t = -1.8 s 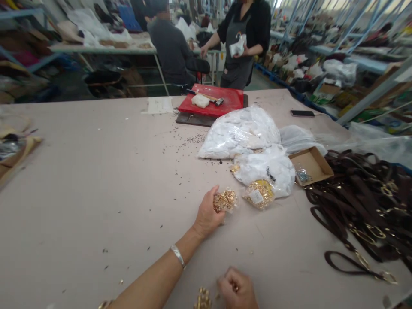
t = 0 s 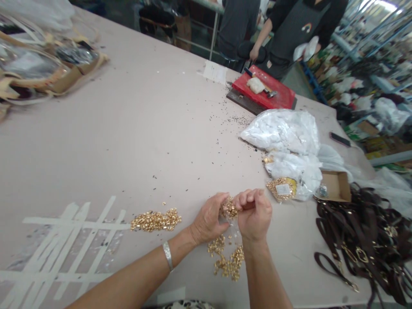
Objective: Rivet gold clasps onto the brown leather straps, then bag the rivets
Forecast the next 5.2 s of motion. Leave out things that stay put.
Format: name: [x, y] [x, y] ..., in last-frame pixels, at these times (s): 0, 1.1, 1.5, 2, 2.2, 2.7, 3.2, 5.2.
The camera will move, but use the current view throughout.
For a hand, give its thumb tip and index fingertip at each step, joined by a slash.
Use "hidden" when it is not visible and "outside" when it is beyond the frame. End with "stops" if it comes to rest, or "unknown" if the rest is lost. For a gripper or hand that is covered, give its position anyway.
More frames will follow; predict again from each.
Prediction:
small open clear bag of gold rivets: [229, 209] [227, 202] [225, 205] [223, 205] [223, 203] [228, 202] [272, 184] [268, 186]
left hand: [223, 221]/[229, 197] [231, 206]/[230, 193] [225, 209]/[226, 192] [225, 207]/[225, 191] [226, 208]/[224, 190] [234, 206]/[231, 193] [272, 190]/[271, 182] [187, 271]/[194, 259]
right hand: [259, 190]/[250, 204] [260, 219]/[264, 207] [268, 198]/[264, 192] [269, 193]/[265, 193] [306, 186]/[302, 182] [290, 219]/[286, 213] [271, 242]/[281, 230] [269, 247]/[264, 238]

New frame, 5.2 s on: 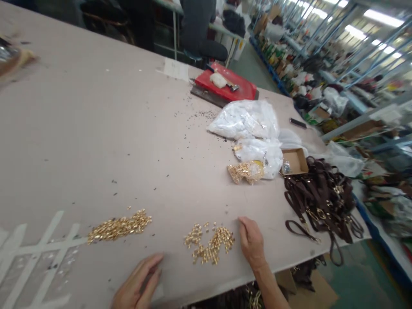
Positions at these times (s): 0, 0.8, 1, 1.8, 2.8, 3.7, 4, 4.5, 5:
loose heap of gold rivets: [210, 243] [210, 243] [207, 243] [204, 258] [198, 262] [197, 287] [199, 285] [198, 297] [197, 307]
left hand: [157, 276]/[164, 261] [183, 305]/[190, 303] outside [208, 285]/[216, 286] [206, 291]/[218, 291] [204, 286]/[208, 295] [202, 288]/[211, 290] [197, 292]/[210, 295] [195, 289]/[207, 294]
right hand: [244, 229]/[238, 221] [225, 246]/[226, 228] [229, 233]/[225, 222] [216, 278]/[208, 271] [192, 237]/[186, 233] [204, 303]/[195, 301] [205, 274]/[196, 268] [166, 283]/[161, 286] [169, 306]/outside

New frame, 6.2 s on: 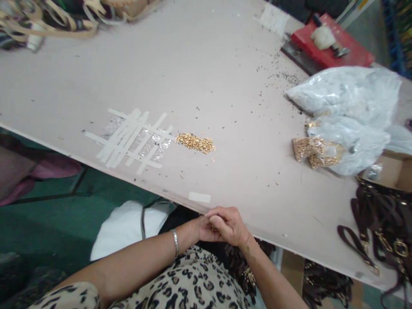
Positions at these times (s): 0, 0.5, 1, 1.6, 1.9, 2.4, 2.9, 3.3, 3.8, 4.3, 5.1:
loose heap of gold rivets: [214, 228] [219, 224] [217, 227] [210, 235] [238, 196] [289, 124] [324, 105] [349, 103] [358, 105] [357, 107] [355, 110]
left hand: [229, 216]/[231, 222] [229, 214]/[233, 221] [224, 212]/[227, 218] [221, 226]/[225, 231] unknown
right hand: [215, 216]/[208, 217] [228, 214]/[220, 211] [228, 218]/[220, 216] [257, 209]/[247, 208] [282, 190]/[272, 190] [323, 171]/[314, 172] [369, 149]/[393, 138] [363, 130]/[366, 121] [399, 115]/[377, 110] [371, 119]/[376, 117] [356, 127]/[361, 125]

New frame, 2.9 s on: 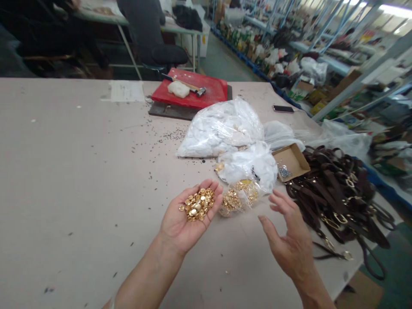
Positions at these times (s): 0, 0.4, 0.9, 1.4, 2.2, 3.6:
loose heap of gold rivets: [199, 203] [222, 172] [231, 166] [231, 167] [232, 169] [235, 170]
left hand: [200, 190]/[208, 182] [222, 161]/[228, 154] [230, 154]/[237, 152] [232, 155]/[239, 154] [233, 155]/[241, 156] [237, 156]/[244, 159]
right hand: [265, 218]/[271, 198] [249, 191]/[245, 182] [261, 159]/[247, 157] [245, 183]/[250, 165] [243, 189]/[247, 172] [244, 184]/[242, 171]

